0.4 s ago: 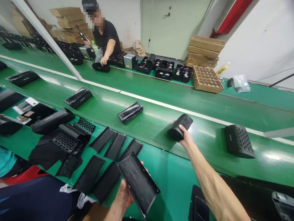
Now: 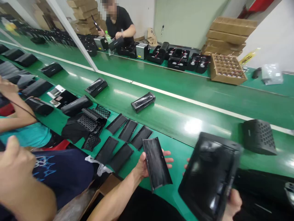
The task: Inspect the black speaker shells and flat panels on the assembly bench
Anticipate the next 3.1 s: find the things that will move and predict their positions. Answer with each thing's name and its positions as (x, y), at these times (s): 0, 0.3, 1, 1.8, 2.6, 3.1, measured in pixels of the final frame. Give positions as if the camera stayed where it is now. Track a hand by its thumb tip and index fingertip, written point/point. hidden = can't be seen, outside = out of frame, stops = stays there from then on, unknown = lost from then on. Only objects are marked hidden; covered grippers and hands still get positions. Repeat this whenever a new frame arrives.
black perforated grille panel: (157, 163) (162, 175) (163, 187) (168, 179) outside (178, 194)
black speaker shell: (210, 178) (194, 201) (178, 190) (176, 179) (181, 212) (179, 201)
left hand: (143, 154)/(164, 152) (158, 174)/(170, 163) (165, 178)/(177, 167) (165, 165)/(166, 157) (157, 187)/(158, 169) (162, 172)/(158, 155)
right hand: (228, 191)/(202, 166) (197, 190)/(200, 163) (177, 183)/(188, 157) (180, 200)/(196, 182) outside/(197, 208) (197, 211)/(193, 199)

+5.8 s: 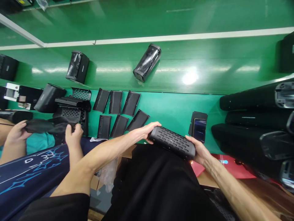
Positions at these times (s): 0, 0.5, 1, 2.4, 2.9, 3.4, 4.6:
black perforated grille panel: (174, 141) (174, 138) (181, 97) (217, 52) stops
black speaker shell: (172, 144) (173, 139) (178, 99) (211, 56) stops
black perforated grille panel: (138, 120) (138, 120) (138, 120) (161, 132) (161, 127) (165, 128) (167, 129)
left hand: (162, 125)/(159, 129) (160, 128)/(159, 126) (141, 107)/(142, 108) (154, 115)/(153, 120) (148, 118)/(148, 123) (152, 123)/(151, 127) (153, 130)/(153, 129)
right hand: (183, 137)/(181, 139) (188, 140)/(186, 139) (194, 114)/(190, 115) (159, 113)/(157, 111) (173, 127)/(173, 129) (178, 125)/(178, 130) (180, 126)/(181, 130)

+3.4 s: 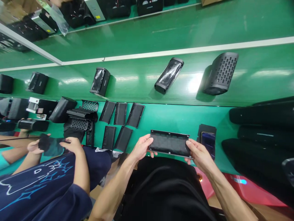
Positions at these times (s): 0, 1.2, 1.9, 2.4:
left hand: (156, 138)/(155, 141) (158, 145)/(158, 143) stops

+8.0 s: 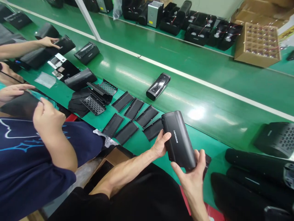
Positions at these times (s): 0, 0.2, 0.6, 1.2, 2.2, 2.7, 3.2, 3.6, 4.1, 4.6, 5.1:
black perforated grille panel: (167, 140) (169, 139) (172, 141) (179, 182) (178, 172) (178, 169) (184, 149) (175, 169) (180, 181) (176, 167) (176, 163)
black speaker shell: (179, 140) (182, 139) (186, 140) (182, 173) (178, 169) (176, 171) (181, 149) (181, 161) (183, 172) (175, 167) (175, 166)
left hand: (170, 133)/(171, 130) (173, 133)/(172, 130) (172, 134)/(173, 129) (154, 165)/(159, 143) (162, 150)/(160, 148) (162, 147)/(157, 151) (169, 143)/(166, 132) (169, 167)/(177, 146) (160, 169)/(160, 148) (163, 150)/(159, 149) (163, 146)/(158, 150)
right hand: (175, 159)/(202, 148) (175, 156)/(197, 149) (180, 161)/(202, 153) (188, 199)/(193, 175) (187, 171)/(183, 171) (187, 169)/(183, 168) (189, 161)/(179, 158) (196, 169)/(194, 150) (186, 189)/(193, 172) (187, 168)/(186, 162) (184, 164)/(183, 166)

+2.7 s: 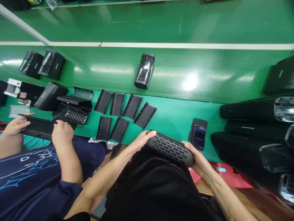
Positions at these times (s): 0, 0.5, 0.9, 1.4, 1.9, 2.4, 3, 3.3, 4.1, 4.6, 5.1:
black perforated grille panel: (170, 149) (167, 129) (158, 154) (168, 162) (167, 148) (167, 143) (167, 144) (167, 144) (169, 143) (175, 133) (181, 123)
black speaker shell: (169, 150) (166, 129) (164, 143) (170, 152) (167, 147) (167, 146) (166, 146) (166, 146) (169, 144) (173, 135) (179, 125)
left hand: (155, 131)/(154, 137) (156, 127)/(155, 116) (163, 150)/(167, 126) (154, 154)/(152, 134) (156, 135)/(154, 134) (156, 130)/(154, 135) (156, 129)/(154, 133) (157, 129)/(154, 133) (158, 127)/(156, 132) (163, 123)/(163, 123) (164, 112)/(163, 109)
right hand: (183, 142)/(181, 143) (183, 135)/(174, 135) (188, 141)/(185, 123) (185, 162)/(190, 143) (183, 142)/(184, 136) (180, 140)/(181, 141) (183, 139)/(181, 141) (182, 140)/(182, 142) (186, 140)/(182, 143) (191, 142)/(185, 142) (199, 135)/(192, 134)

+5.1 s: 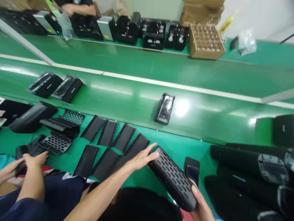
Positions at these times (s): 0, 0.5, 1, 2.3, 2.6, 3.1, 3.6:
black perforated grille panel: (175, 177) (198, 105) (210, 111) stops
black speaker shell: (172, 179) (194, 107) (205, 112) stops
black perforated grille panel: (137, 146) (137, 146) (140, 149) (160, 179) (161, 179) (162, 182) (162, 182)
left hand: (157, 151)/(157, 143) (125, 147)/(126, 148) (131, 145)/(131, 142) (144, 173)/(142, 175) (144, 175)/(142, 177) (144, 180)/(143, 178) (144, 180)/(143, 177)
right hand: (193, 182)/(186, 177) (199, 115)/(197, 114) (143, 149)/(147, 150) (174, 173)/(175, 175) (176, 175)/(175, 173) (177, 177)/(176, 175) (177, 178)/(176, 175)

